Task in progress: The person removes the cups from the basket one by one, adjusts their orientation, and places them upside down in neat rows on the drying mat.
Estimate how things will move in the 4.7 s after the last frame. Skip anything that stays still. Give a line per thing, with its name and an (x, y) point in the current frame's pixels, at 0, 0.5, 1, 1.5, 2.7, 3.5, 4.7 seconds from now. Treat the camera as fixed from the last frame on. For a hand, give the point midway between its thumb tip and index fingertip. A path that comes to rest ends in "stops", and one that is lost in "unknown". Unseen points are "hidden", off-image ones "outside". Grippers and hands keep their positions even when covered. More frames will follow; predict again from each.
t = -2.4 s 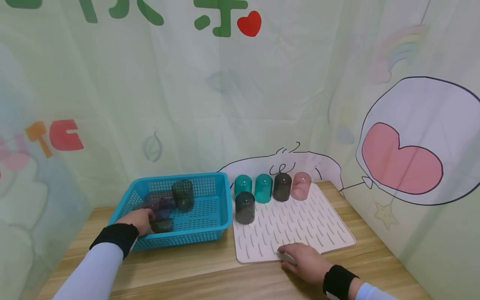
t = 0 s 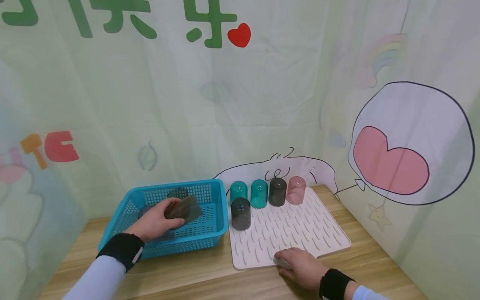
amber translucent cup: (184, 211) (195, 210) (209, 215) (227, 227) (238, 240) (235, 242) (250, 224)
left hand: (175, 209) (185, 206) (196, 209) (213, 217) (223, 226) (221, 224) (198, 238)
right hand: (267, 262) (267, 262) (268, 263) (267, 263) (238, 234) (215, 245) (236, 221)

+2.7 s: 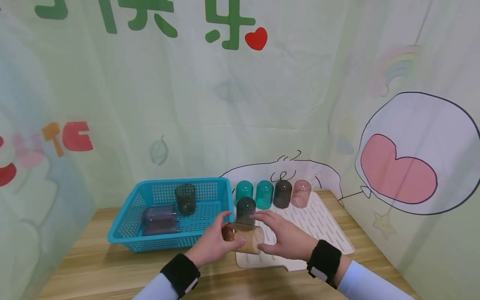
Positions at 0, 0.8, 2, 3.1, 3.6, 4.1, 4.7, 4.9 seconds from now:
amber translucent cup: (243, 238) (240, 239) (256, 222) (270, 208) stops
left hand: (229, 223) (228, 221) (204, 234) (200, 234) stops
right hand: (244, 231) (221, 240) (242, 219) (261, 201) (258, 204) (258, 203) (259, 203) (262, 205)

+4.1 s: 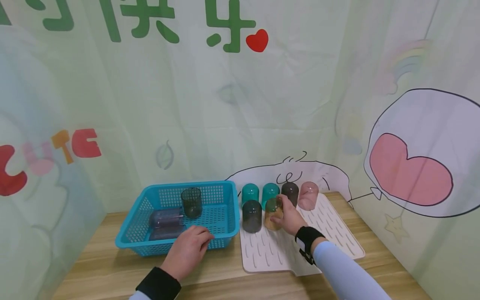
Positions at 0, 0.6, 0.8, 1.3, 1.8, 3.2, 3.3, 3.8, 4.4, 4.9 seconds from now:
pink translucent cup: (166, 233) (166, 233) (166, 233) (166, 233) (166, 233) (166, 233) (166, 233) (172, 230) (172, 228) (178, 226)
left hand: (205, 238) (205, 238) (205, 238) (205, 238) (205, 238) (161, 222) (159, 224) (159, 227) (159, 227) (168, 225)
right hand: (264, 206) (265, 206) (267, 208) (273, 243) (275, 264) stops

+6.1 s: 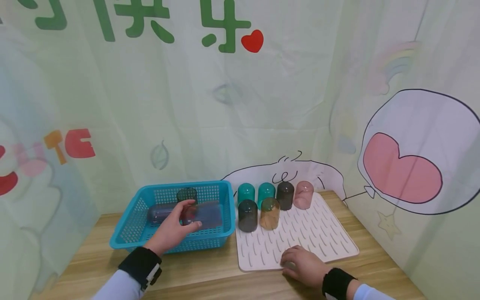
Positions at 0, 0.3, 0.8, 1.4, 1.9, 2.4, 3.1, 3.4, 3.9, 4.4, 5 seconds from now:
pink translucent cup: (202, 215) (211, 220) (225, 225) (237, 232) (240, 237) (240, 237) (238, 238) (238, 238) (239, 237) (246, 231) (274, 209)
left hand: (190, 210) (197, 214) (211, 220) (220, 226) (224, 230) (224, 230) (224, 229) (224, 229) (224, 226) (216, 230) (208, 238)

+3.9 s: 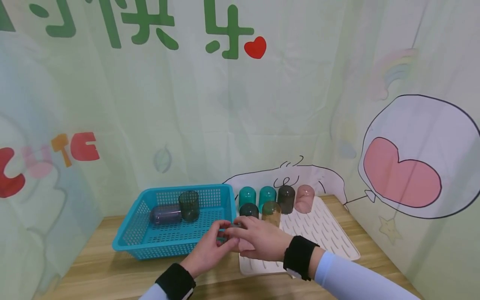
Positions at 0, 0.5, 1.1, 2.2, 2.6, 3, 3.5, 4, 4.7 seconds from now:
pink translucent cup: (241, 239) (248, 233) (275, 211) (297, 210) (291, 215) stops
left hand: (225, 228) (217, 232) (209, 240) stops
right hand: (223, 242) (233, 235) (263, 206) (286, 203) (284, 207) (284, 208) (283, 208) (282, 208) (280, 238)

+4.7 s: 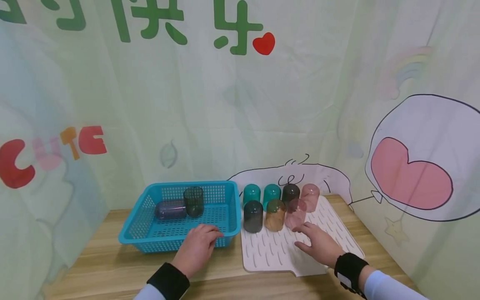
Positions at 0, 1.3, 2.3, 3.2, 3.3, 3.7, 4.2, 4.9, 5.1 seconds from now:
dark gray translucent cup: (193, 202) (193, 202) (193, 202) (196, 202) (197, 201) (198, 201) (199, 204) (206, 203) (207, 205)
left hand: (213, 236) (214, 236) (189, 202) (189, 190) (190, 190) (190, 189) (192, 190) (197, 194) (199, 197)
right hand: (284, 236) (281, 268) stops

